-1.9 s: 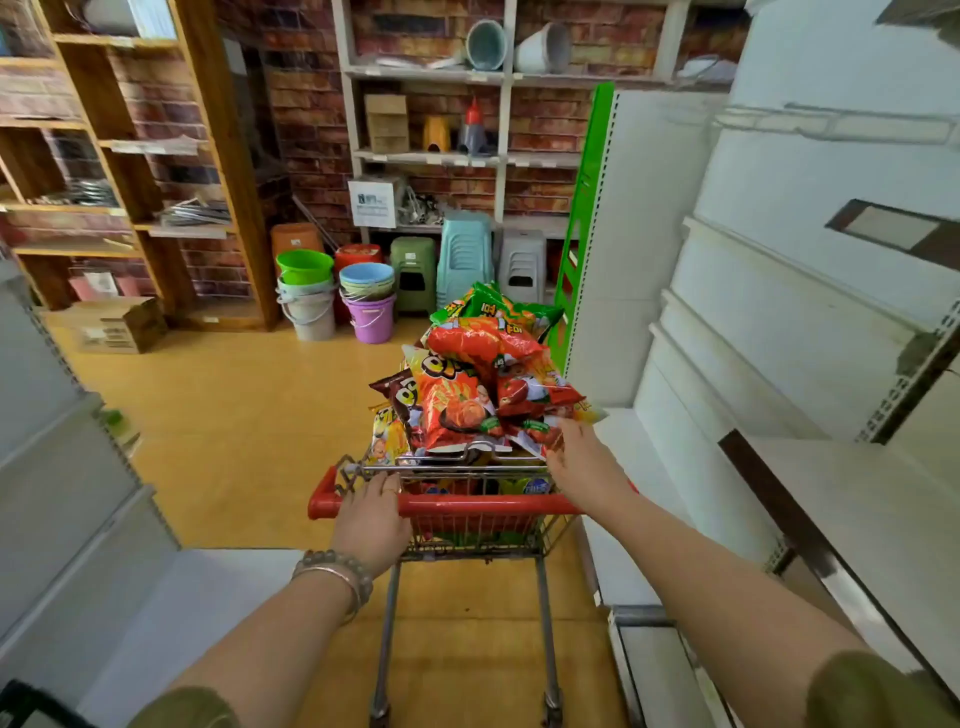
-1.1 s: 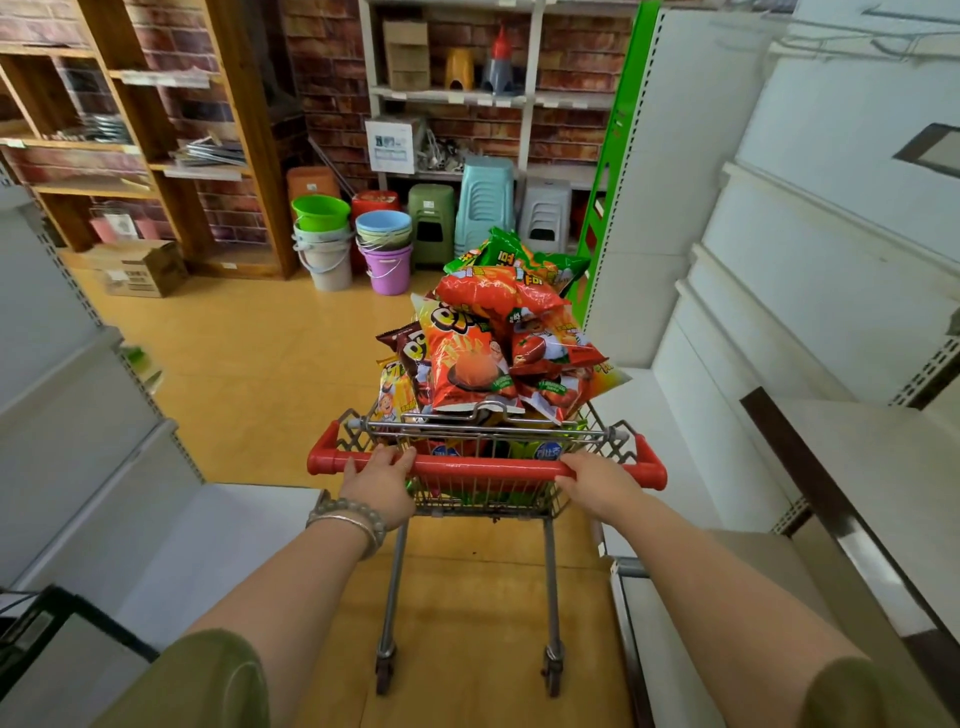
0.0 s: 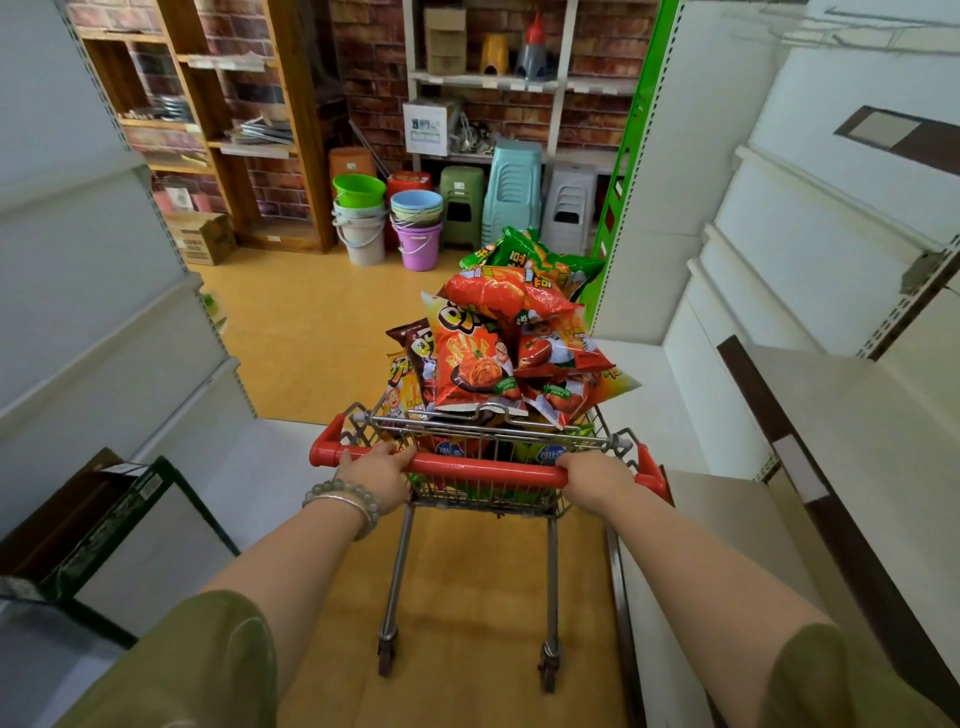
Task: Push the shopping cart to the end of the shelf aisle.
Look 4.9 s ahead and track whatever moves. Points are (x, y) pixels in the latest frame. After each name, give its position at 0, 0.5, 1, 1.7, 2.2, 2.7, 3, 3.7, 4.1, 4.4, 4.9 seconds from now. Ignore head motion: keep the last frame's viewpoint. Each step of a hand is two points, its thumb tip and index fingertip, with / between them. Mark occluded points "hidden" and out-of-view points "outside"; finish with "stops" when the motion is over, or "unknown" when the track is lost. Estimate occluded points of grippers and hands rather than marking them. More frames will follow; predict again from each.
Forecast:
shopping cart with red handle: (489, 443) (482, 542) (464, 704) outside hidden hidden hidden hidden hidden hidden hidden
left hand: (400, 480)/(415, 438) (418, 606)/(402, 549) outside/(380, 715) outside unknown
right hand: (569, 484)/(552, 465) (559, 611)/(563, 570) outside outside unknown

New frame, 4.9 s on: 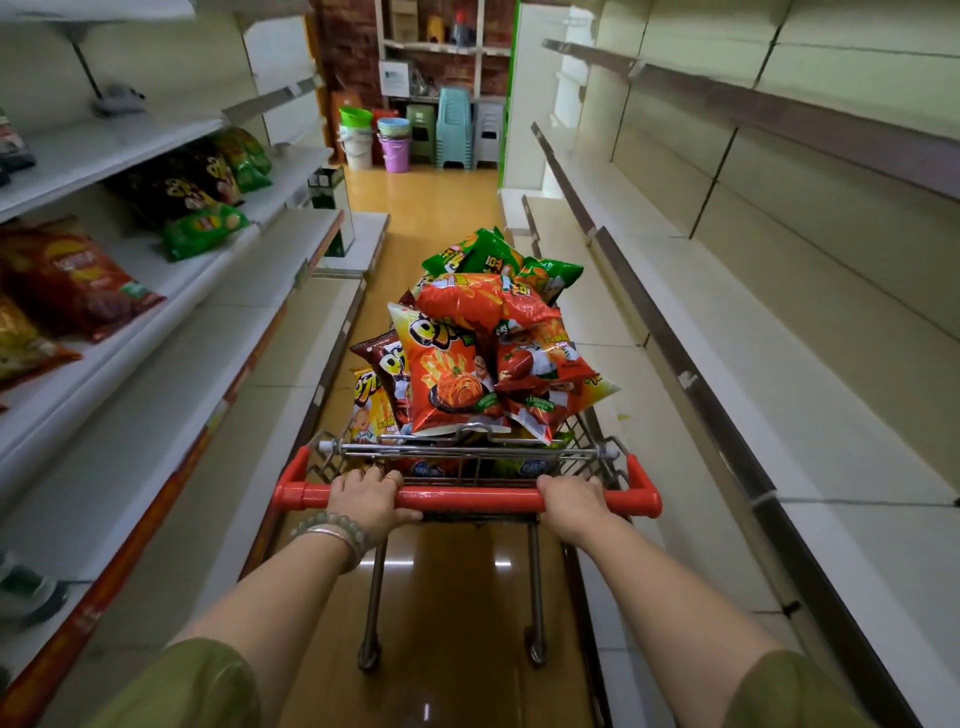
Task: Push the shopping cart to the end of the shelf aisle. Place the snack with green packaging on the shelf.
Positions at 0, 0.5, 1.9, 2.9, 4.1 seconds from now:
shopping cart with red handle: (468, 462) (480, 560) outside outside outside
left hand: (425, 503)/(404, 477) outside/(401, 682) unknown
right hand: (543, 504)/(538, 492) outside/(598, 715) unknown

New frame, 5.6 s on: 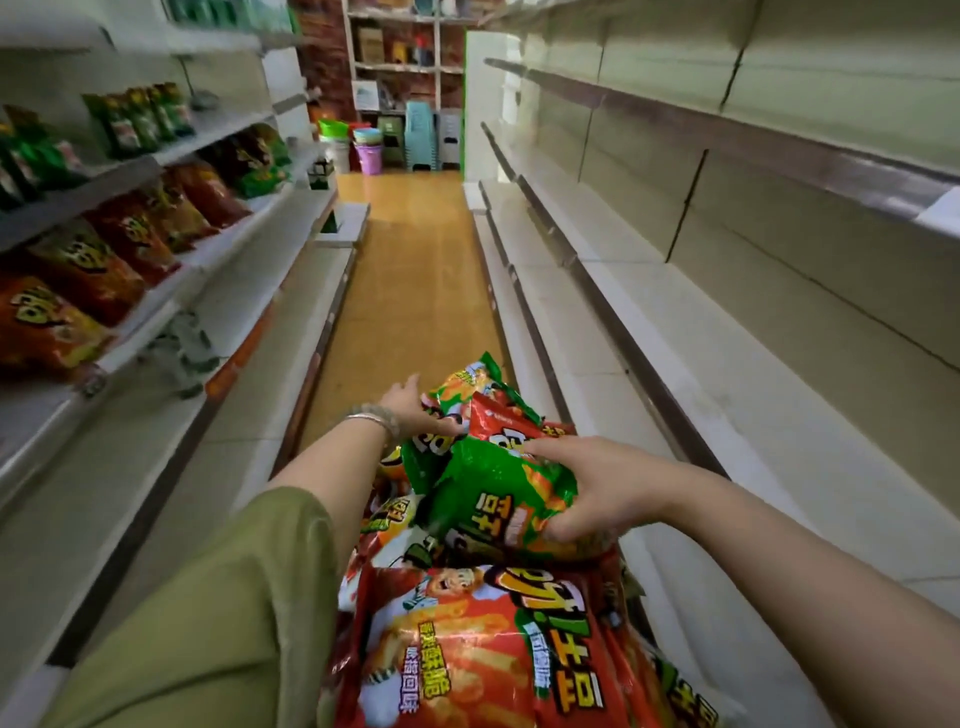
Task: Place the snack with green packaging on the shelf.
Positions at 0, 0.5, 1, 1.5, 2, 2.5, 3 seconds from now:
green snack bag: (502, 498) (542, 438) (534, 428) (755, 562) hidden hidden hidden
green snack bag: (468, 396) (442, 406) (411, 394) (452, 394) hidden hidden hidden
left hand: (459, 430)/(415, 376) (438, 448)/(410, 420) (421, 422)/(378, 371) (516, 455)/(422, 434) unknown
right hand: (534, 529)/(503, 451) (562, 467)/(542, 418) (546, 449)/(551, 410) outside/(789, 499) unknown

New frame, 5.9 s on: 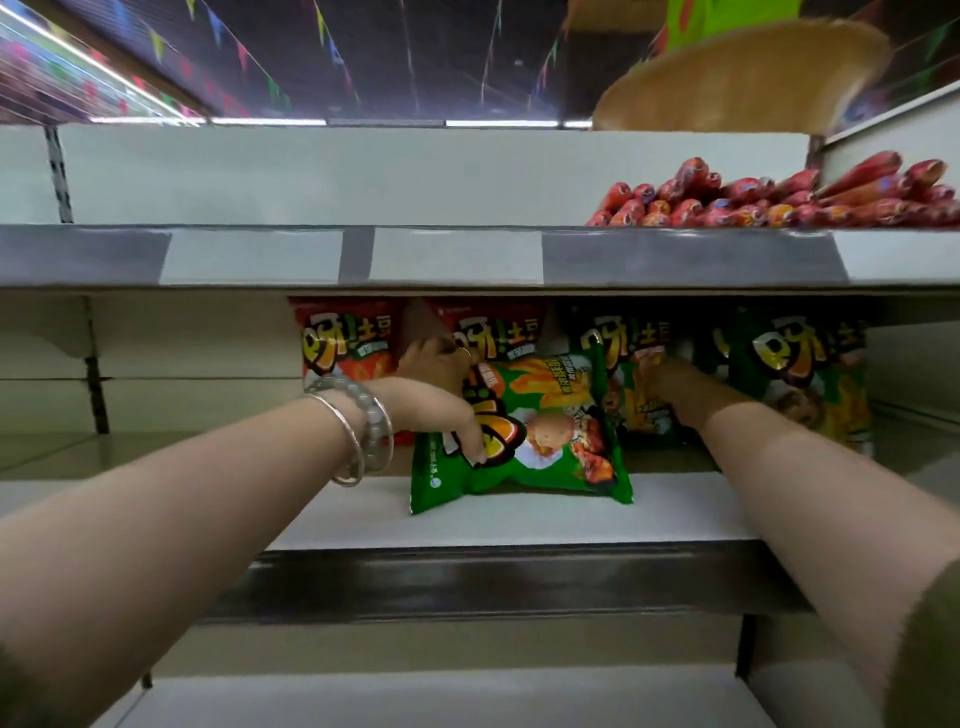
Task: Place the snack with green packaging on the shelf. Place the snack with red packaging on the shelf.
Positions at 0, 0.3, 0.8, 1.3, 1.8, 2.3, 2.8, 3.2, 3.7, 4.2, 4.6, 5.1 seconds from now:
green snack bag: (622, 368) (639, 378) (623, 362) (623, 362) hidden hidden hidden hidden hidden hidden hidden hidden
green snack bag: (522, 429) (540, 432) (513, 436) (534, 464) (606, 394) (655, 393) (666, 390) (660, 389) hidden hidden hidden hidden
left hand: (488, 453)/(478, 361) (503, 455)/(501, 358) (488, 380)/(463, 372) (447, 455)/(459, 395) (629, 419)/(595, 424) (654, 423)/(621, 364) (671, 419)/(632, 367) (520, 399)/(524, 395) outside unknown
right hand: (643, 379)/(645, 376) (618, 317)/(621, 339) (535, 474)/(532, 396) (489, 428)/(492, 410) (599, 345)/(611, 344) (646, 369)/(698, 355) (660, 360)/(718, 332) (496, 347)/(496, 332) outside unknown

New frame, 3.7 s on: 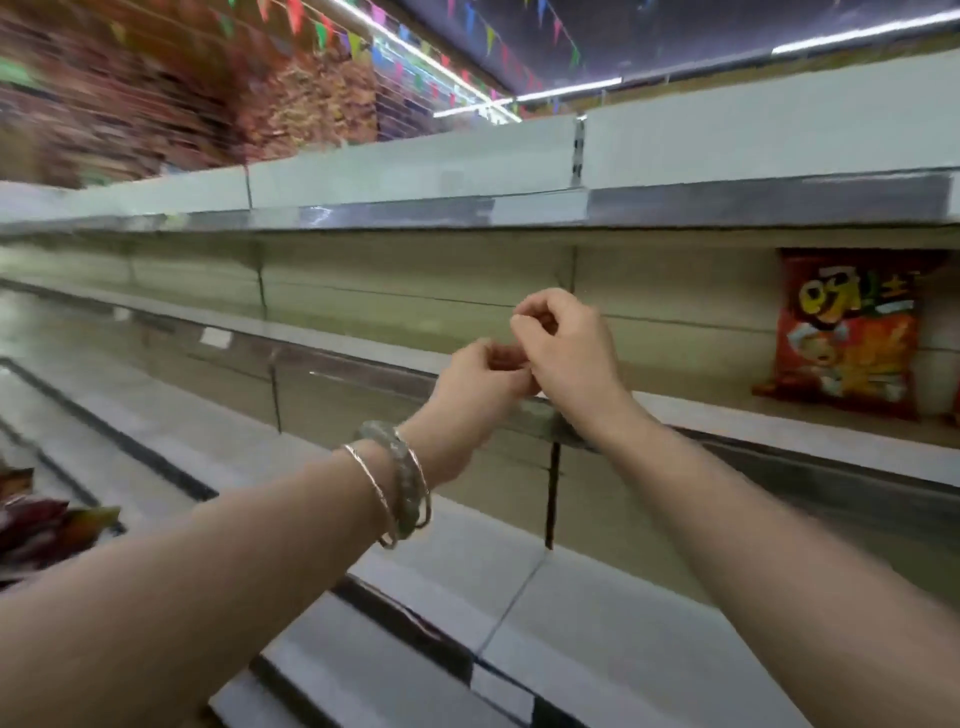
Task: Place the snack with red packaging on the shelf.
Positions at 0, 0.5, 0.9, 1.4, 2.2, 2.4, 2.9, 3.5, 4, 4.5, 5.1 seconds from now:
left hand: (551, 385)/(540, 366) (110, 454)/(114, 443) outside outside outside outside outside outside outside outside outside
right hand: (516, 316)/(508, 315) (109, 385)/(100, 398) outside outside outside outside outside outside outside outside outside

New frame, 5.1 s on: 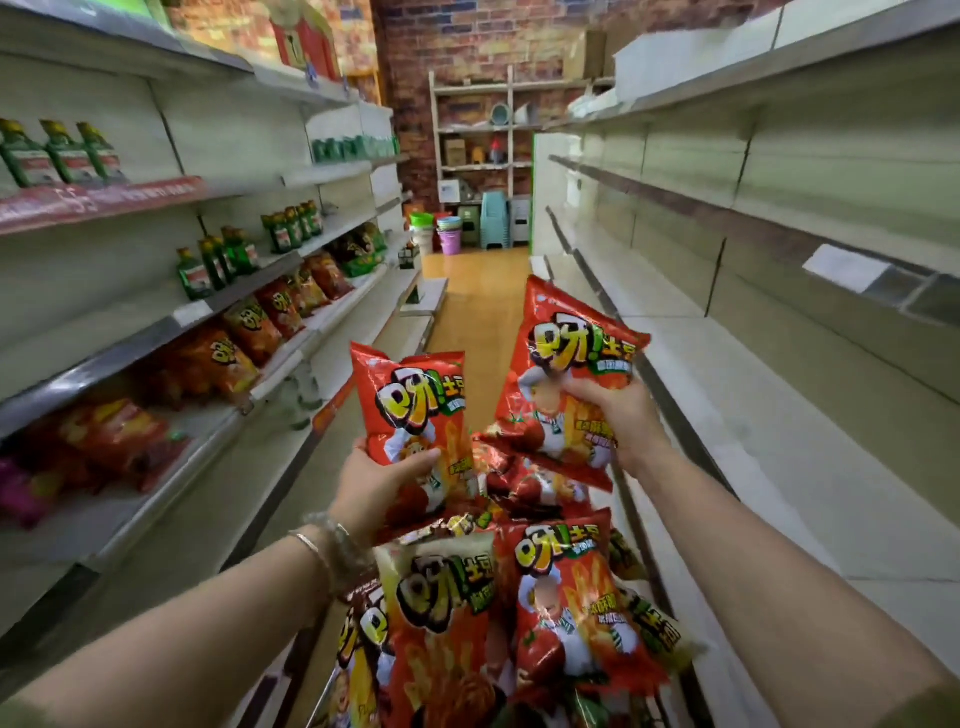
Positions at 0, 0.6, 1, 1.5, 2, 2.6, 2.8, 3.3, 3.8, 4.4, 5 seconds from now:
red snack bag: (417, 435) (544, 602) hidden hidden hidden hidden hidden hidden hidden hidden hidden
red snack bag: (567, 384) outside hidden hidden hidden hidden hidden hidden hidden hidden hidden
left hand: (445, 450)/(414, 434) outside/(641, 681) unknown
right hand: (555, 385)/(569, 367) outside/(940, 689) unknown

